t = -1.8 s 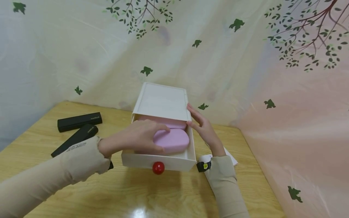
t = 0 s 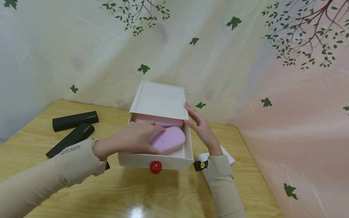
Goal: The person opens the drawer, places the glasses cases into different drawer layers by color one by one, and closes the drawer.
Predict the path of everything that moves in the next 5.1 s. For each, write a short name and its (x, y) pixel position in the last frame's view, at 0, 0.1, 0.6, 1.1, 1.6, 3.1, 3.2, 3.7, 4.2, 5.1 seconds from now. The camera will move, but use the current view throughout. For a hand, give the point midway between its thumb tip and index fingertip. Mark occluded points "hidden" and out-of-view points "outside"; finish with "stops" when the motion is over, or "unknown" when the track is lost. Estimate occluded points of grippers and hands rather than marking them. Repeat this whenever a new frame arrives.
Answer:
pink glasses case: (159, 141) (159, 141) (159, 141) (159, 141) (159, 141) (159, 141) (159, 141) (159, 141) (159, 140) (159, 133)
white drawer with red knob: (156, 154) (156, 154) (156, 154) (156, 154) (156, 154) (156, 154) (156, 154) (156, 153) (156, 152) (157, 145)
left hand: (163, 142) (163, 141) (162, 134) (159, 144) (157, 158) (158, 174) (158, 173) (159, 172) (160, 171) (161, 159)

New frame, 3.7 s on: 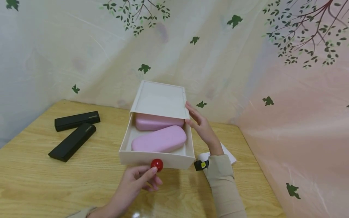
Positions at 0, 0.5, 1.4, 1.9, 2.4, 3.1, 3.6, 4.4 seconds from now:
pink glasses case: (159, 140) (159, 139) (160, 133) (160, 128) (160, 123) (160, 120) hidden hidden
white drawer with red knob: (157, 153) (157, 151) (158, 144) (158, 140) (158, 134) (160, 130) (159, 127) (160, 125)
left hand: (160, 172) (161, 170) (161, 159) (161, 153) (161, 145) (162, 139) (162, 134) (162, 131)

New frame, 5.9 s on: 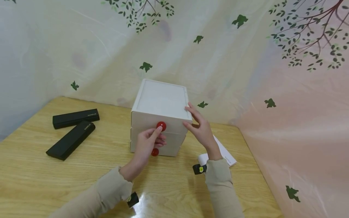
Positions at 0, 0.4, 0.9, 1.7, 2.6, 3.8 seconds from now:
white drawer with red knob: (166, 139) (166, 139) (166, 139) (160, 138) (161, 143) (153, 145)
left hand: (163, 131) (161, 134) (159, 141) (160, 143) (160, 147) (155, 158)

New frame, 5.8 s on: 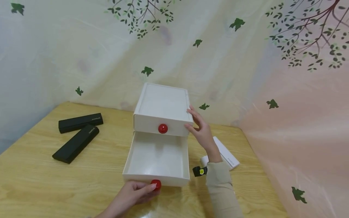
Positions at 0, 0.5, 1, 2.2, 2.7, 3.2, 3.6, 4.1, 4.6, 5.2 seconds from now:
left hand: (159, 186) (156, 188) (141, 187) (113, 168) (100, 143) (93, 133) (91, 135) (89, 138) stops

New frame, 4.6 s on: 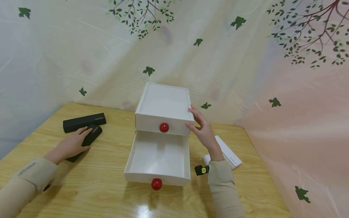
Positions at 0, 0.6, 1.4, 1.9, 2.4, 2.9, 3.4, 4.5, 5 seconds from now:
black glasses case: (80, 143) (80, 143) (81, 141) (86, 140) (92, 139) (97, 141) (104, 144) (147, 149) (158, 149)
left hand: (92, 138) (91, 138) (90, 137) (95, 136) (101, 137) (106, 139) (114, 144) (155, 151) (164, 152)

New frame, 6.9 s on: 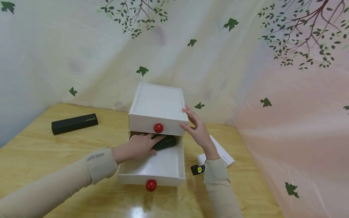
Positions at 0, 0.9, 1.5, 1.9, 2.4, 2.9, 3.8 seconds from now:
left hand: (161, 144) (146, 144) (119, 134) (104, 125) (88, 121) (79, 121) (76, 127)

